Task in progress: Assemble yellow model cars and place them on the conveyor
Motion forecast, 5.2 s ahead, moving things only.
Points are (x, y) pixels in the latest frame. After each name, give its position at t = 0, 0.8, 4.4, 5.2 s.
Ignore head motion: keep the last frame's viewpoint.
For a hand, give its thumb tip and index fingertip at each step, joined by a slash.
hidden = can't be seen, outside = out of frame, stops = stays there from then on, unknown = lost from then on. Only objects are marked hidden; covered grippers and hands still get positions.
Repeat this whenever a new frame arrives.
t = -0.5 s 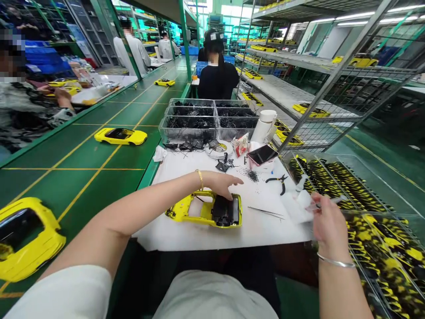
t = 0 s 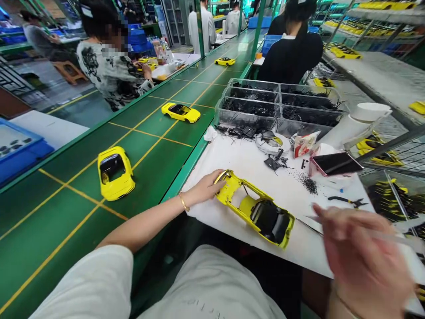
yellow model car body: (256, 210) (243, 213) (260, 222) (258, 218)
clear glue syringe: (372, 234) (280, 218) hidden outside
black plastic panel with wires: hidden hidden (249, 161) (269, 219)
left hand: (226, 184)/(228, 176) (225, 194)/(226, 197) (250, 161)/(247, 168) (252, 229)/(262, 226)
right hand: (355, 232)/(326, 219) (268, 200)/(257, 206) (323, 241)/(323, 226) (281, 220)/(274, 207)

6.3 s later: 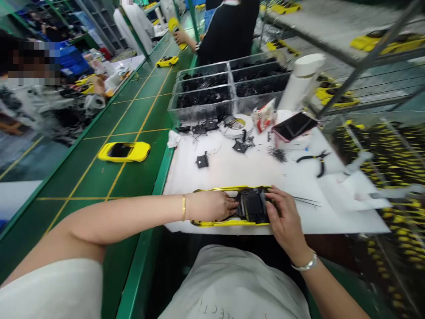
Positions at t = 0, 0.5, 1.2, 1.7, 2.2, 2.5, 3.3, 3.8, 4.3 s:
yellow model car body: (236, 206) (227, 209) (233, 211) (228, 210) (228, 210) (228, 210) (224, 205) (227, 206) (226, 210)
black plastic panel with wires: (236, 206) (230, 207) (236, 209) (237, 211) hidden hidden hidden hidden (222, 208)
black and yellow dashboard part: hidden outside outside outside (207, 245) (188, 225) (195, 210) (197, 211) (207, 231)
left hand: (226, 218)/(233, 221) (218, 248)/(239, 220) (226, 253)/(250, 237) (236, 266)/(261, 241) (199, 231)/(211, 207) (187, 226)/(196, 200) (187, 199)/(190, 212) (188, 200)/(191, 212) (192, 222)/(190, 234)
right hand: (267, 206)/(263, 197) outside outside outside (222, 239)/(195, 229) (192, 233)/(178, 215) (202, 214)/(196, 202) (204, 214)/(193, 203) (228, 244)/(233, 247)

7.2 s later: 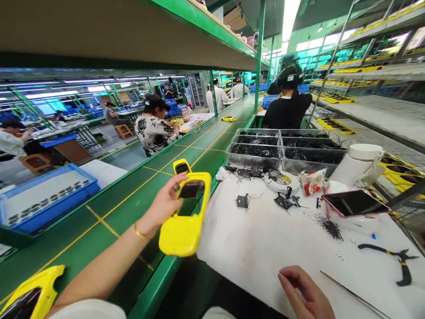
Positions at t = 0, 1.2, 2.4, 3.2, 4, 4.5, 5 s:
yellow model car body: (186, 213) (266, 284) (269, 287) (265, 284) (263, 281) stops
clear glue syringe: hidden outside (315, 235) outside outside stops
metal tweezers: (354, 294) (354, 294) (354, 294) (354, 294) (401, 286) (394, 282) (392, 281)
left hand: (180, 205)/(187, 181) (283, 214)/(278, 227) (283, 212)/(274, 225) (279, 214)/(274, 226) (280, 215)/(279, 229) (280, 216)/(280, 229) (282, 216)/(282, 222)
right hand: (279, 279)/(275, 270) (418, 271)/(422, 261) (314, 214)/(285, 231) outside (364, 269)/(374, 274) (353, 264)/(359, 267) (354, 266)/(361, 269)

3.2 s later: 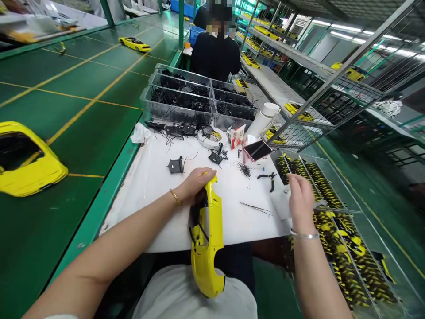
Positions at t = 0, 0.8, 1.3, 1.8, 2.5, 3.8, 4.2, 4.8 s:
yellow model car body: (207, 235) (211, 221) (214, 214) (212, 217) (207, 224) (210, 237) stops
metal tweezers: (256, 208) (278, 195) (275, 194) (274, 195) (250, 192) (260, 221) (257, 223) (263, 228)
left hand: (218, 171)/(212, 182) (218, 172)/(216, 183) (218, 172)/(217, 183) (220, 172)/(219, 176) (221, 166)/(219, 176) (222, 194)/(223, 196) (223, 204)/(222, 197) (222, 207)/(219, 196)
right hand: (296, 177)/(293, 177) (263, 191)/(266, 191) (257, 189)/(259, 189) (258, 191)/(260, 190) (228, 183)/(226, 180) (232, 213)/(240, 213) (229, 214)/(235, 216) (237, 217)/(243, 218)

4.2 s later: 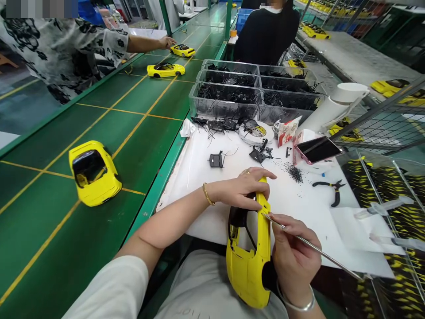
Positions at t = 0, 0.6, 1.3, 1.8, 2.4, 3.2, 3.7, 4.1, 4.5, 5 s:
yellow model car body: (249, 244) (248, 242) (247, 243) (258, 245) (252, 219) (254, 219) (254, 219) (254, 219) (249, 204) (246, 205)
metal tweezers: (312, 246) (321, 256) (305, 214) (316, 219) stops
black and yellow dashboard part: hidden hidden hidden hidden hidden outside outside (221, 222) (220, 206) (212, 211)
left hand: (266, 212)/(264, 202) (265, 215)/(261, 201) (261, 218)/(265, 200) (208, 230)/(227, 212) (216, 203)/(215, 185) unknown
right hand: (272, 225)/(282, 230) (284, 231)/(294, 236) (296, 224)/(295, 214) (268, 252)/(255, 221) outside outside outside (228, 234)/(224, 214) (232, 207)/(220, 195) (224, 213)/(211, 197)

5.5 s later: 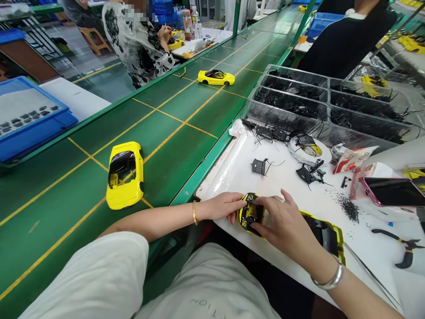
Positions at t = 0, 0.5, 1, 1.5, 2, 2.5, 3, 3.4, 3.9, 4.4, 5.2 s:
yellow model car body: (291, 227) (292, 227) (281, 232) (277, 233) (268, 222) (284, 220) (268, 230) (264, 229) (264, 230) (273, 231) (277, 235)
clear glue syringe: outside outside outside outside outside outside (308, 233) (302, 232) (302, 234) (303, 251) (367, 303)
black and yellow dashboard part: (253, 215) (251, 211) (265, 258) (268, 265) (248, 223) (252, 211) (249, 219) (248, 218) stops
left hand: (252, 202)/(248, 209) (252, 199)/(246, 207) (256, 236)/(245, 242) (266, 249)/(256, 247) (254, 202)/(249, 196) (248, 229)/(271, 198) (254, 212)/(261, 195) (252, 203)/(258, 199) (251, 206)/(257, 200) (250, 206)/(257, 201) (250, 202)/(256, 199)
right hand: (258, 219)/(257, 206) (250, 216)/(253, 205) (289, 275)/(285, 290) (282, 265)/(277, 286) outside outside (328, 234)/(306, 238) (321, 234)/(300, 234) (323, 236)/(301, 239) (318, 238)/(295, 243) outside/(323, 288)

